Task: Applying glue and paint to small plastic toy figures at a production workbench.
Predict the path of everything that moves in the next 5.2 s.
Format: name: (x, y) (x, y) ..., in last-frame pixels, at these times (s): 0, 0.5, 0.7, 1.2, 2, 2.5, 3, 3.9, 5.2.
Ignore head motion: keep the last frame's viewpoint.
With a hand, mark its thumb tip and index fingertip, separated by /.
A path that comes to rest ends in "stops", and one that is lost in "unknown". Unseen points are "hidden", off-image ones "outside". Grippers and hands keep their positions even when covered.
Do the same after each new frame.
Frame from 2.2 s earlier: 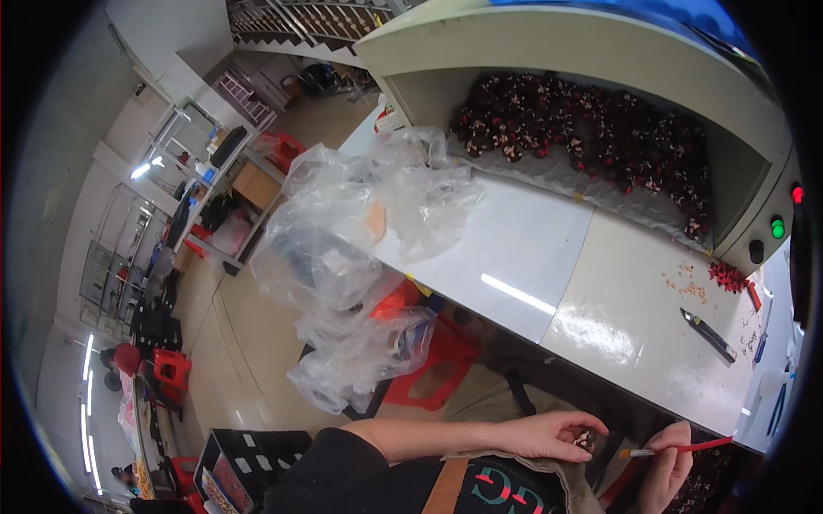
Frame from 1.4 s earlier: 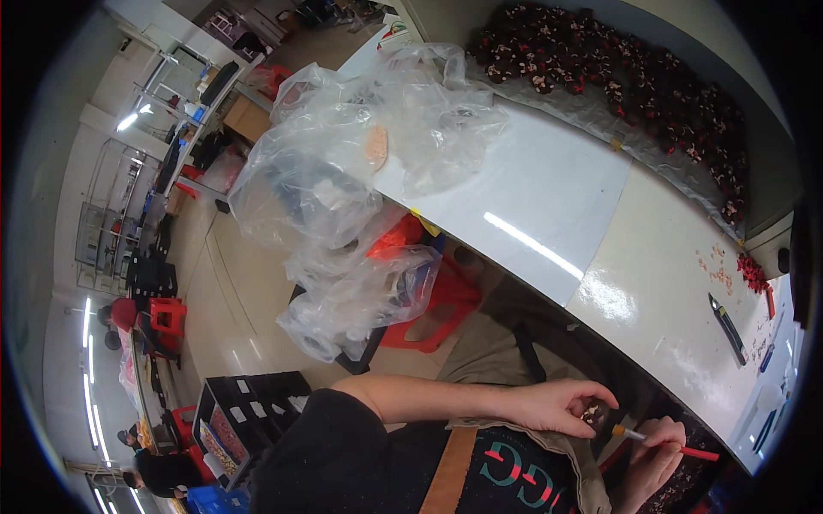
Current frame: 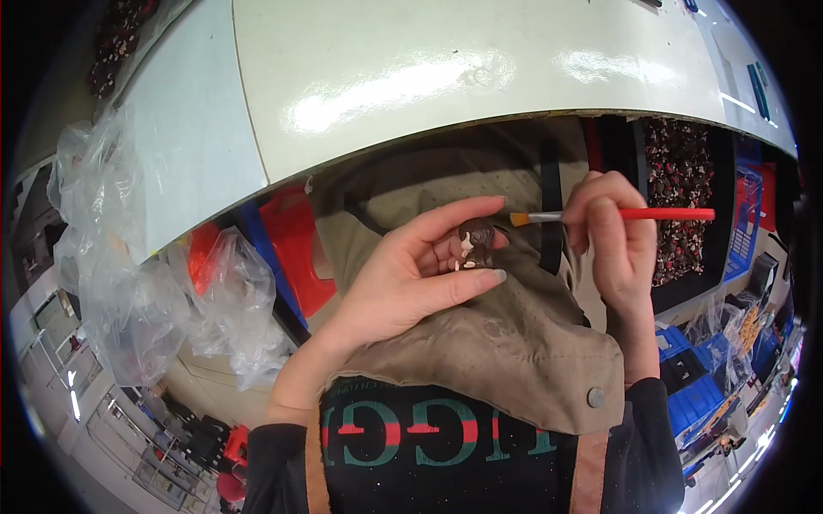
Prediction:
red-handled paintbrush: (615, 215) (618, 221) (624, 210) (620, 210) (606, 194) (632, 188) (639, 171) (673, 177) (533, 192)
small brown toy figure with red bow: (475, 245) (491, 236) (488, 236) (489, 238) (456, 233) (465, 208) (468, 202) (458, 202) (437, 205)
left hand: (488, 284)/(492, 205) (512, 271)/(507, 189) (509, 279)/(507, 191) (501, 277)/(497, 192) (480, 274)/(469, 178) (480, 245)/(465, 152) (437, 191)/(461, 141) (408, 184)/(466, 136) (398, 201)/(430, 142)
right hand: (597, 197)/(571, 218) (587, 207)/(560, 227) (597, 201)/(572, 226) (602, 186)/(576, 223) (579, 179)/(554, 205) (629, 161)/(585, 187) (631, 142)/(593, 170) (665, 143)/(622, 172) (471, 242)/(476, 202)

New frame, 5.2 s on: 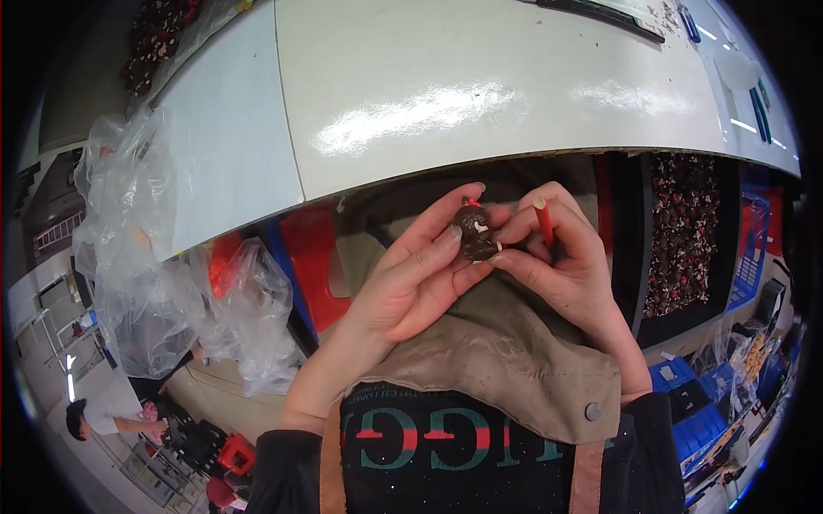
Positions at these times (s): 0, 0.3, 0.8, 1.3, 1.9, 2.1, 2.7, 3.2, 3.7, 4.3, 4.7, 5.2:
red-handled paintbrush: (545, 225) (553, 225) (552, 210) (550, 219) (544, 237) (547, 238) (540, 249) (562, 278) (725, 275) (717, 49) (700, 58) (700, 58)
small brown toy figure with red bow: (476, 231) (462, 235) (456, 245) (444, 260) (446, 281) (455, 268) (455, 248) (478, 246) hidden hidden hidden hidden
left hand: (451, 226)/(471, 183) (436, 231)/(456, 191) (427, 236)/(451, 206) (411, 262)/(442, 202) (410, 286)/(444, 223) (420, 269)/(453, 209) (424, 246)/(459, 190) (412, 268)/(439, 183) unknown
right hand: (499, 260)/(505, 231) (485, 262)/(492, 241) (478, 262)/(483, 238) (465, 292)/(469, 261) (458, 316)/(470, 293) (464, 300)/(478, 283) (466, 285)/(472, 266) (491, 271)/(508, 269) (737, 297)/(747, 296) unknown

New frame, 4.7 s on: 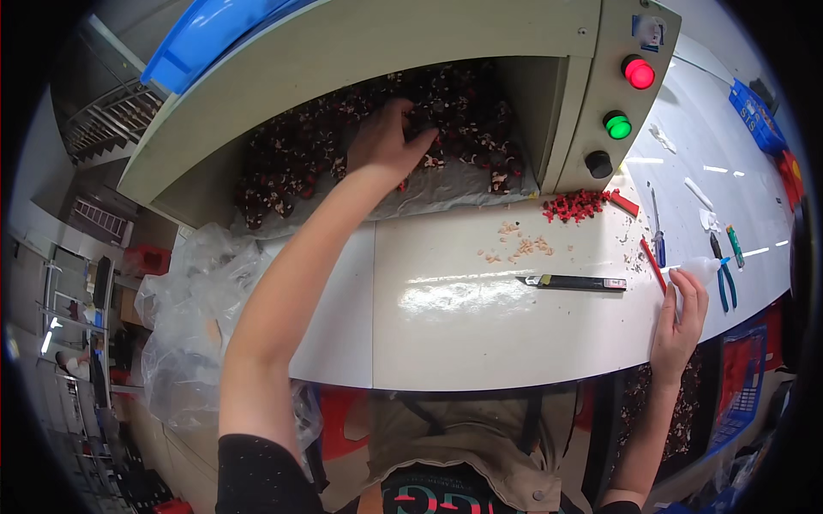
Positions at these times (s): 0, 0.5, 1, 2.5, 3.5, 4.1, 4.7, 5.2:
small brown toy figure with red bow: hidden (416, 198) (453, 429) (454, 429) (449, 428) stops
left hand: (430, 139)/(408, 118) (401, 208)/(408, 200) (442, 428)/(454, 422) (443, 423)/(456, 418) (438, 420)/(450, 421) (439, 416)/(450, 425) (435, 415)/(447, 424) (433, 420)/(440, 419)
right hand: (673, 291)/(676, 271) (649, 329)/(652, 315) (456, 438)/(458, 417) (452, 442)/(461, 429) (448, 440)/(455, 429) (448, 439)/(456, 423) stops

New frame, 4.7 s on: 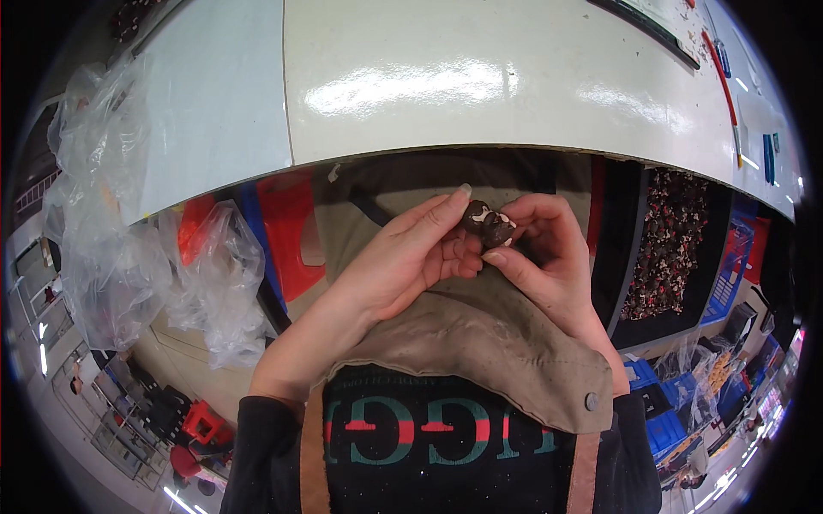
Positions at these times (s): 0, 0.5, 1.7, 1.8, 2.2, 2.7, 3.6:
small brown toy figure with red bow: (489, 225) (487, 221) (488, 216) (486, 216) (470, 223) (458, 223) (453, 228)
left hand: (453, 186)/(486, 214) (453, 197)/(468, 200) (461, 202)/(464, 192) (462, 204)/(464, 196) (445, 199)/(456, 198) (429, 192)/(446, 202) (427, 200)/(440, 201)
right hand: (489, 259)/(507, 206) (488, 249)/(499, 204) (492, 229)/(495, 205) (494, 224)/(495, 207) (485, 228)/(480, 207) (457, 252)/(468, 206) (452, 257)/(475, 220)

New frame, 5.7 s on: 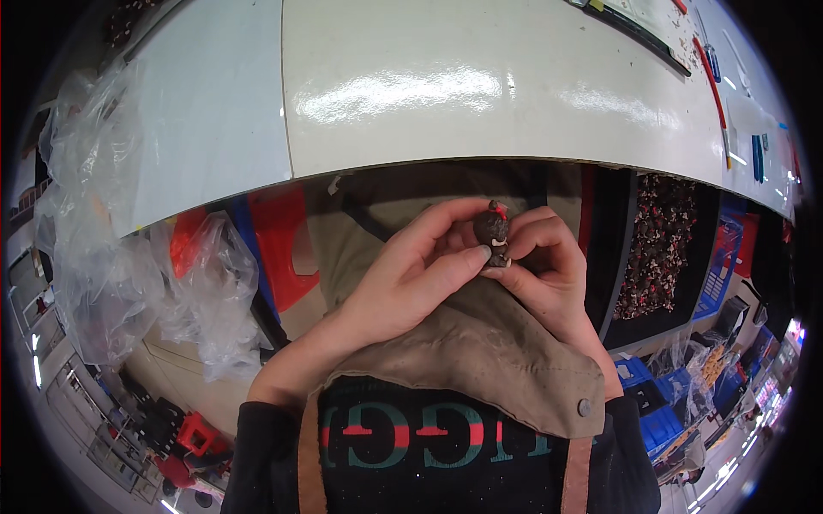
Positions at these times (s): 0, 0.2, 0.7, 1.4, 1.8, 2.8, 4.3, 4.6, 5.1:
small brown toy figure with red bow: (494, 235) (487, 233) (514, 251) (521, 234) (516, 227) (553, 217) (218, 469) (446, 290) (481, 277)
black craft knife: (631, 30) (631, 30) (631, 30) (631, 30) (631, 30) (631, 30) (680, 166) (533, 250) (496, 267)
left hand: (473, 256)/(491, 207) (475, 257)/(489, 206) (479, 258)/(496, 227) (525, 262)/(519, 222) (513, 248)/(517, 208) (553, 236)/(556, 189) (220, 487)/(207, 437) (434, 303)/(451, 258) (474, 282)/(489, 251)
right hand: (484, 275)/(510, 252) (480, 274)/(504, 253) (485, 275)/(506, 246) (540, 247)/(548, 227) (532, 264)/(547, 224) (563, 254)/(586, 232) outside (514, 288)/(500, 277) (502, 295)/(506, 274)

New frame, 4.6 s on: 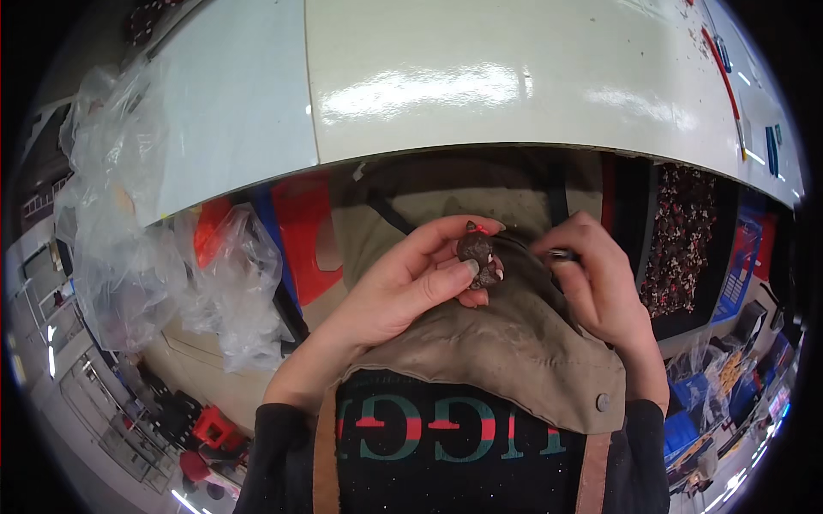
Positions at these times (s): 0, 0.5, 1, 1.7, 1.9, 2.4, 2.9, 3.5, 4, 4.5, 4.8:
small brown toy figure with red bow: (480, 257) (519, 250) (529, 247) (532, 245) (531, 246) stops
black craft knife: (561, 256) (525, 271) (515, 272) stops
left hand: (467, 267)/(485, 224) (512, 252)/(526, 225) (526, 247)/(533, 224) stops
right hand: (557, 261)/(542, 246) (542, 273)/(546, 251) stops

